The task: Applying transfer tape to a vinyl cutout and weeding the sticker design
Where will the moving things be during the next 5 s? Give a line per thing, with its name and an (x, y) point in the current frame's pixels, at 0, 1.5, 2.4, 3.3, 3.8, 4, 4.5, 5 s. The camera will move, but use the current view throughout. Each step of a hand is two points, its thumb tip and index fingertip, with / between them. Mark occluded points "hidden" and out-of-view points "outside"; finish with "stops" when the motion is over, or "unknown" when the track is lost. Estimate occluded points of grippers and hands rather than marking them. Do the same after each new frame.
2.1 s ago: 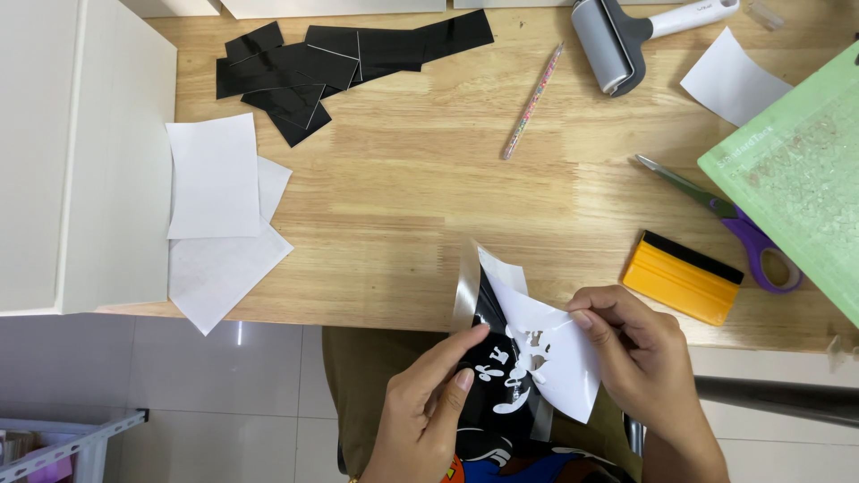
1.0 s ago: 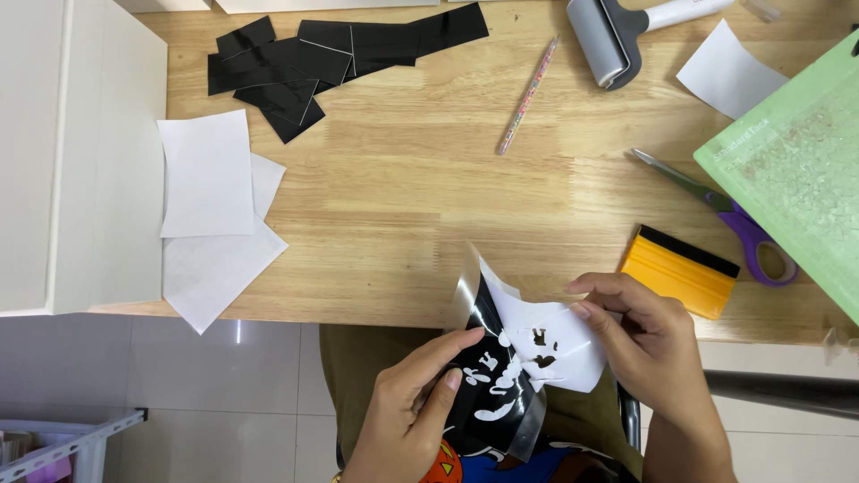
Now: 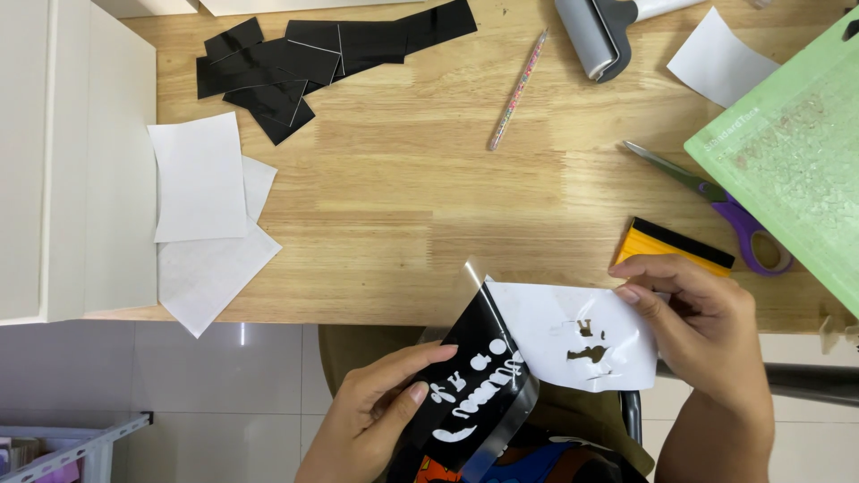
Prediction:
black vinyl cutout on clear transfer tape: (470, 385) (432, 245) (496, 249) stops
left hand: (424, 383)/(454, 350) (445, 305)/(420, 271) (449, 325)/(428, 288) (461, 277)/(440, 223) (455, 282)/(432, 225) stops
right hand: (624, 288)/(620, 276) (547, 353)/(541, 341) (508, 370)/(517, 370) (469, 245)/(462, 244) (456, 245)/(449, 250) (456, 247)/(449, 251) (455, 248)/(452, 247) (468, 252)/(462, 247)

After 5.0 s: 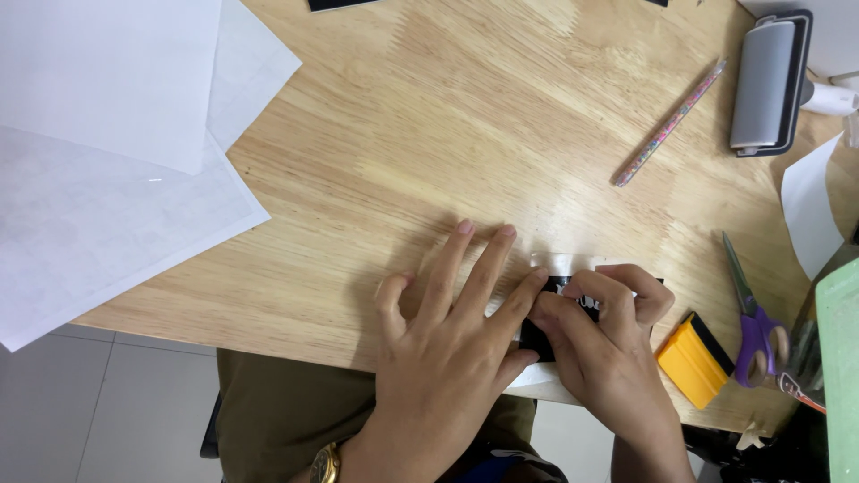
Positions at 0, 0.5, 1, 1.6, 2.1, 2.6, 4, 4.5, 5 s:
right hand: (544, 308)/(540, 300) (602, 291)/(609, 296) (715, 262)/(736, 286) (737, 278)/(735, 256) (535, 335)/(540, 332) (531, 323)/(538, 324) (546, 319)/(542, 320) (545, 327)/(534, 317) (544, 320)/(543, 315)

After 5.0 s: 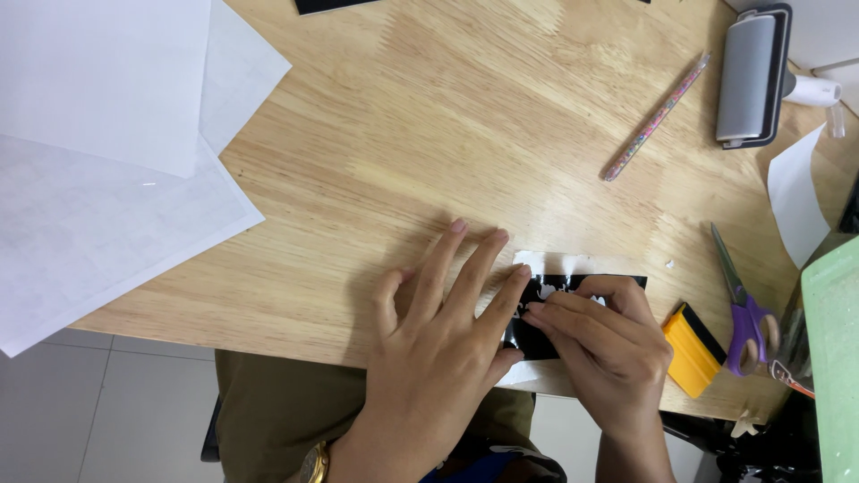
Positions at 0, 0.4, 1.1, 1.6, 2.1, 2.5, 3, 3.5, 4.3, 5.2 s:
right hand: (536, 312)/(534, 307) (537, 310)/(526, 316) (530, 306)/(529, 305) (540, 309)/(525, 311) (547, 309)/(522, 308) (550, 315)/(532, 314) (541, 311)/(523, 311) (534, 321)/(531, 317) (536, 308)/(527, 315) (786, 306)/(745, 276)

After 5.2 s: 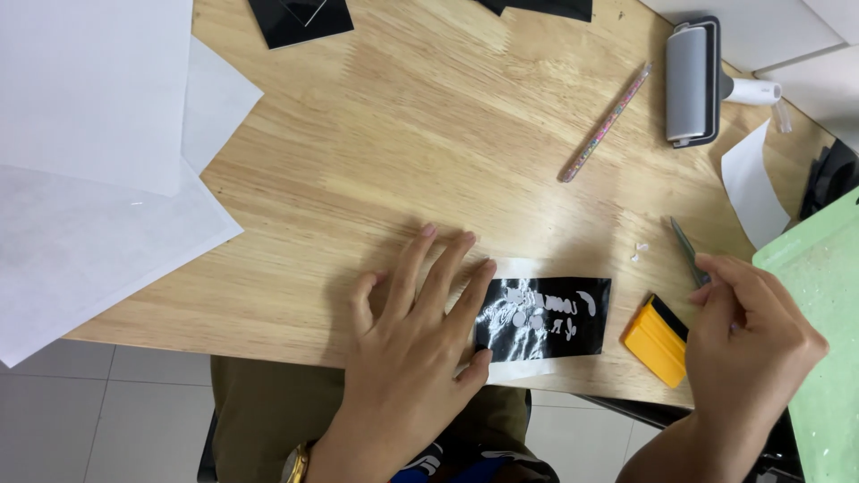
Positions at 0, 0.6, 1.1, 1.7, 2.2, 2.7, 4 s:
black vinyl cutout on clear transfer tape: (542, 318) (542, 318) (542, 318) (542, 318) (542, 318) (542, 318) (547, 299)
left hand: (481, 351)/(489, 271) (494, 345)/(494, 268) (490, 347)/(493, 269) (492, 351)/(492, 270) (492, 354)/(492, 270) (491, 352)/(490, 272) (498, 343)/(484, 263)
right hand: (738, 289)/(699, 264) (513, 312)/(510, 304) (509, 305)/(511, 308) (516, 308)/(513, 306) (512, 308)/(512, 308) (532, 307)/(522, 301) (525, 299)/(526, 292)

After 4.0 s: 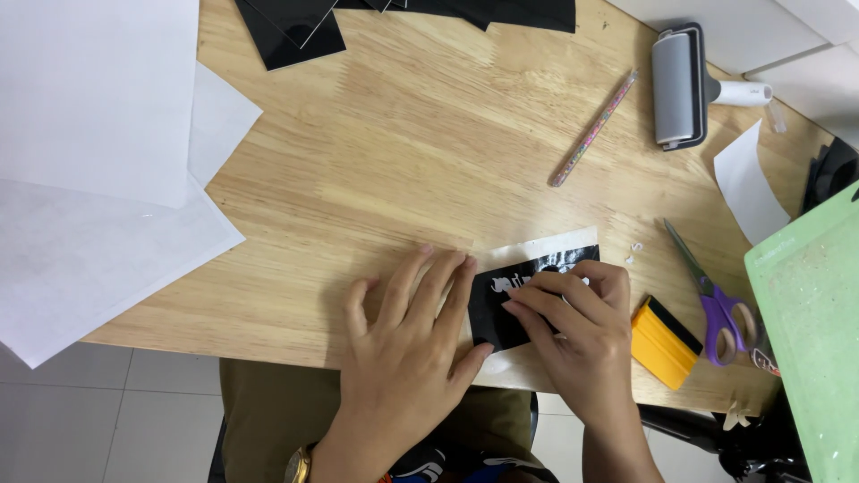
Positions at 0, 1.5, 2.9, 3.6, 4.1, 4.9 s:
right hand: (511, 298)/(511, 291) (509, 286)/(502, 280) (562, 280)/(552, 280) (580, 264)/(574, 263) (517, 292)/(519, 281) (572, 272)/(568, 268)

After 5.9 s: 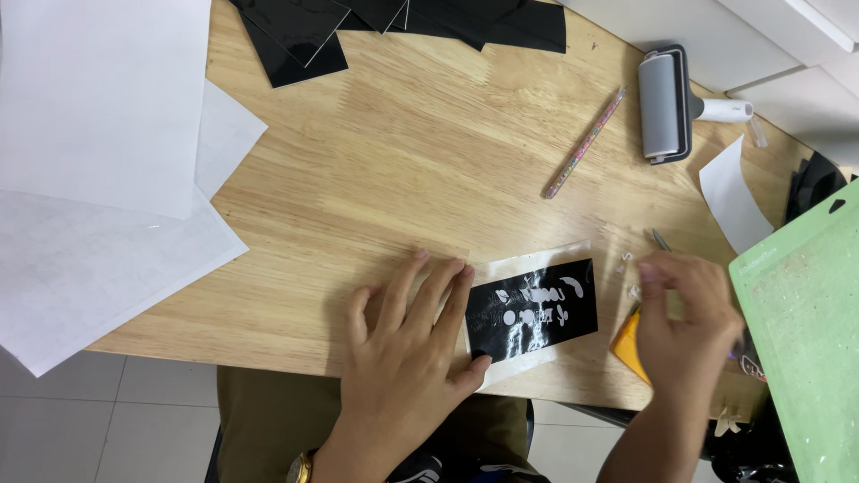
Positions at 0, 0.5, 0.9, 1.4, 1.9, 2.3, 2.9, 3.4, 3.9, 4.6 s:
right hand: (647, 264)/(641, 265) (533, 292)/(536, 292) (573, 289)/(569, 285) (596, 287)/(594, 287) (648, 274)/(654, 274) (588, 287)/(593, 279) (550, 293)/(544, 292) (559, 299)/(548, 297) (564, 302)/(556, 303) (589, 295)/(581, 303)

